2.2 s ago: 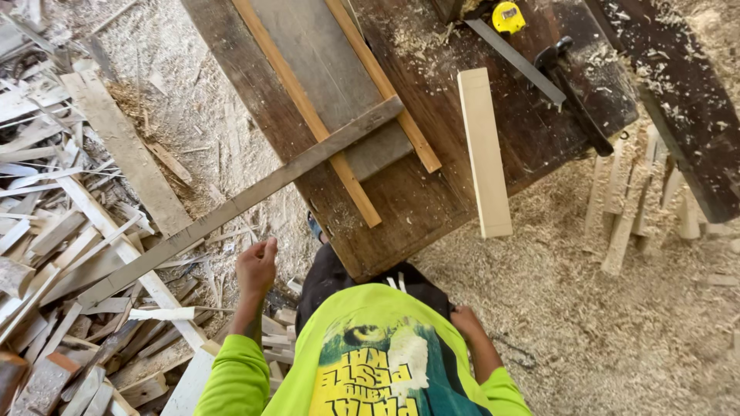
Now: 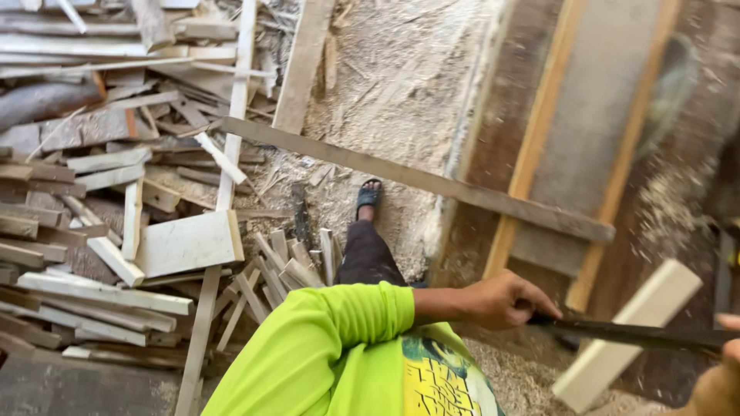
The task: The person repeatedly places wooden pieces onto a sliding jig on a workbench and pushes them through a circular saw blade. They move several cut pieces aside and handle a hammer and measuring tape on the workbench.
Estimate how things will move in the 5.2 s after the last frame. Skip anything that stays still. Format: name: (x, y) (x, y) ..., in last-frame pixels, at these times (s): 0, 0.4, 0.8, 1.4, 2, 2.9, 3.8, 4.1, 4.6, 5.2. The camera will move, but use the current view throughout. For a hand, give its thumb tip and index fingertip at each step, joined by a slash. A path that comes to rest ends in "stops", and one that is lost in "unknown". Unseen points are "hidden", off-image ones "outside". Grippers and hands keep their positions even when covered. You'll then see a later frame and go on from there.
black claw hammer: (636, 335) (459, 173) (394, 167) (396, 170) (433, 150) (552, 285) (519, 344) (494, 305) (508, 301) (527, 227)
left hand: (529, 313)/(559, 316) (360, 165)/(359, 161) (341, 174)/(330, 167) (358, 166)/(352, 167) (373, 149)/(375, 151) (407, 164)/(406, 164) (423, 187)/(422, 191) (428, 193)/(427, 197) (453, 199)/(451, 204) (452, 194)/(451, 197)
right hand: outside/(725, 325) (443, 70)/(436, 99) (352, 85)/(358, 105) (367, 81)/(368, 101) (424, 51)/(416, 74) (632, 264)/(598, 257) (566, 360)/(559, 363) (496, 276)/(498, 295) (493, 243)/(495, 254) (518, 149)/(522, 149)

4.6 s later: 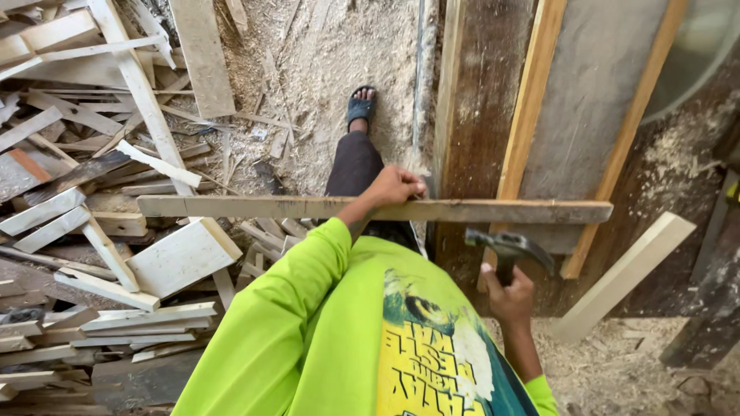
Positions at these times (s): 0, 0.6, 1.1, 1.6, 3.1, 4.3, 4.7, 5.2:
black claw hammer: (505, 263) (507, 153) (492, 155) (498, 144) (476, 240) (568, 246) (697, 314) (698, 283)
pale wooden block: (624, 277) (624, 277) (624, 277) (624, 277) (624, 277) (624, 277) (624, 277) (728, 335)
left hand: (424, 183)/(423, 188) (423, 187)/(422, 188) (424, 189)/(422, 186) (409, 210)/(391, 202) (408, 208)/(391, 198) (404, 218)/(383, 203) (400, 212)/(399, 191) (396, 217)/(397, 197)
right hand: (486, 261)/(489, 266) (501, 164)/(505, 148) (468, 155)/(469, 142) (469, 141)/(467, 127) (467, 203)/(458, 209) (551, 239)/(548, 229) (694, 293)/(692, 297) (606, 273)/(648, 274)

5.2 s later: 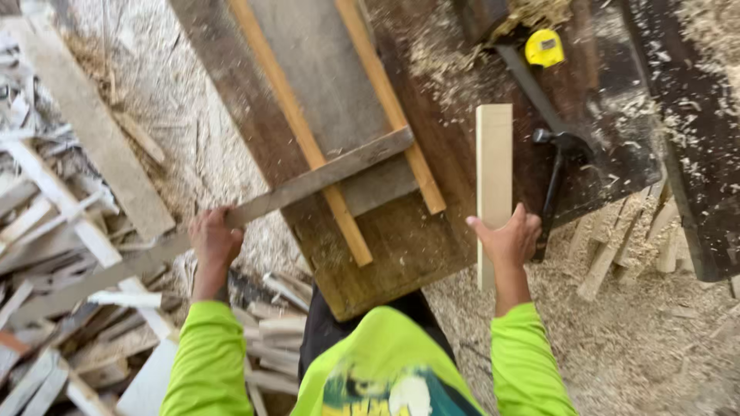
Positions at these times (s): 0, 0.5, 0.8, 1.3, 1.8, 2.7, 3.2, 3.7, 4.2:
pale wooden block: (495, 194) (415, 186) (363, 146) (367, 132) (366, 141) (375, 135) (387, 132) (369, 136) (345, 139)
left hand: (235, 224)/(228, 205) (307, 235)/(285, 196) (300, 189)/(297, 182) (283, 150)/(275, 138) (273, 156)/(276, 155) (253, 212)/(240, 201) (254, 212)/(243, 197) (259, 208)/(238, 175) (346, 179)/(345, 130)
right hand: (474, 215)/(521, 202) (394, 182)/(408, 185) (365, 157)/(373, 172) (444, 106)/(448, 100) (438, 108)/(439, 102) (440, 102)/(440, 93) (444, 103)/(443, 96) (430, 106)/(430, 97) (421, 109)/(426, 101)

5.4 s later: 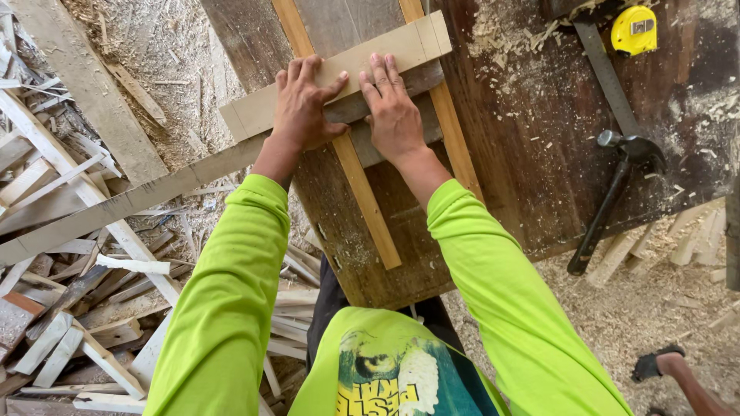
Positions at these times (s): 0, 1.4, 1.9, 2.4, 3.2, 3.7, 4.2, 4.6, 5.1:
black claw hammer: (609, 196) (609, 196) (621, 189) (610, 223) (268, 217) (263, 207) (376, 206) (547, 196) (557, 184)
pale wooden block: (338, 76) (376, 99) (433, 83) (447, 78) (427, 89) (427, 89) (427, 89) (424, 83) (393, 89)
left hand: (342, 130)/(345, 77) (372, 129)/(369, 96) (436, 102)/(440, 82) (358, 131)/(336, 97) (271, 206)/(247, 203) (268, 202)/(244, 199) (260, 197)/(235, 175) (429, 126)/(423, 73) (407, 147)/(398, 81)
right hand: (373, 112)/(363, 72) (536, 128)/(563, 111) (603, 204)/(627, 211) (615, 210)/(601, 217) (301, 202)/(299, 198) (297, 189)/(295, 191) (398, 207)/(404, 200) (543, 188)/(546, 190) (566, 140)/(583, 130)

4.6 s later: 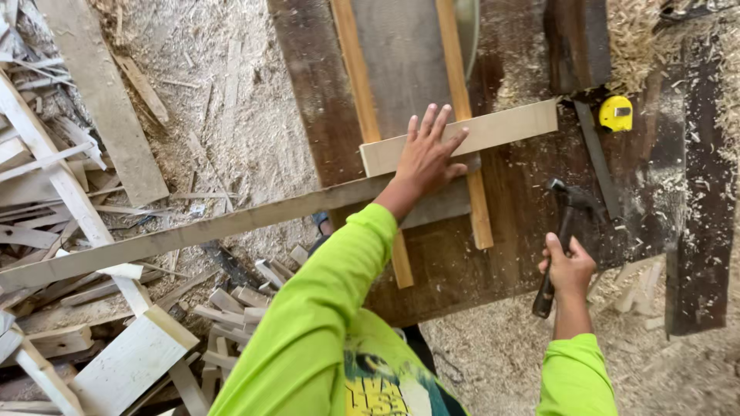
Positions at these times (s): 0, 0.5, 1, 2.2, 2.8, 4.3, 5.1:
black claw hammer: (561, 240) (562, 231) (558, 207) stops
pale wooden block: (460, 138) (431, 139) (421, 141) (399, 111) (397, 106) (386, 93) (402, 164)
wooden sliding jig with long fence: (410, 110) (410, 110) (410, 110) (422, 80) (415, 77) (409, 52) (397, 114)
left hand: (464, 173)/(465, 129) (440, 188)/(441, 133) (418, 188)/(421, 135) (402, 155)/(404, 109) (400, 149)/(403, 102) (398, 136)/(399, 87) (416, 202)/(417, 156)
right hand: (551, 234)/(552, 237) (569, 196)/(582, 190) (504, 156)/(525, 137) (434, 147)/(442, 116) (432, 141)/(439, 110) (429, 128)/(436, 97) (545, 66)/(547, 68)

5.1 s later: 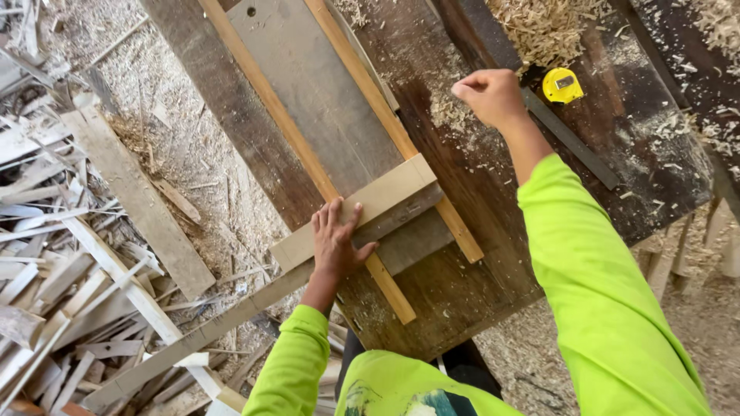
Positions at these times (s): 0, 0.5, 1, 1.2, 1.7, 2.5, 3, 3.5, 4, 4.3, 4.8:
pale wooden block: (354, 213) (353, 207) (355, 210) (352, 212) (354, 210) (402, 304) outside outside outside outside outside
small wooden offcut: (391, 101) (389, 93) (391, 93) (403, 90) (492, 166) hidden hidden hidden hidden hidden hidden
left hand: (373, 245)/(359, 204) (370, 241)/(357, 199) (371, 242)/(357, 200) (368, 244)/(354, 203) (373, 249)/(358, 208) (401, 302)/(415, 285) outside/(420, 405) outside outside outside outside
right hand: (455, 88)/(459, 88) (392, 89)/(402, 83) (399, 79)/(405, 73) (406, 73)/(411, 61) (518, 164)/(517, 153) (460, 343)/(465, 282) outside/(464, 359) (521, 298)/(542, 273) outside outside/(382, 402) outside

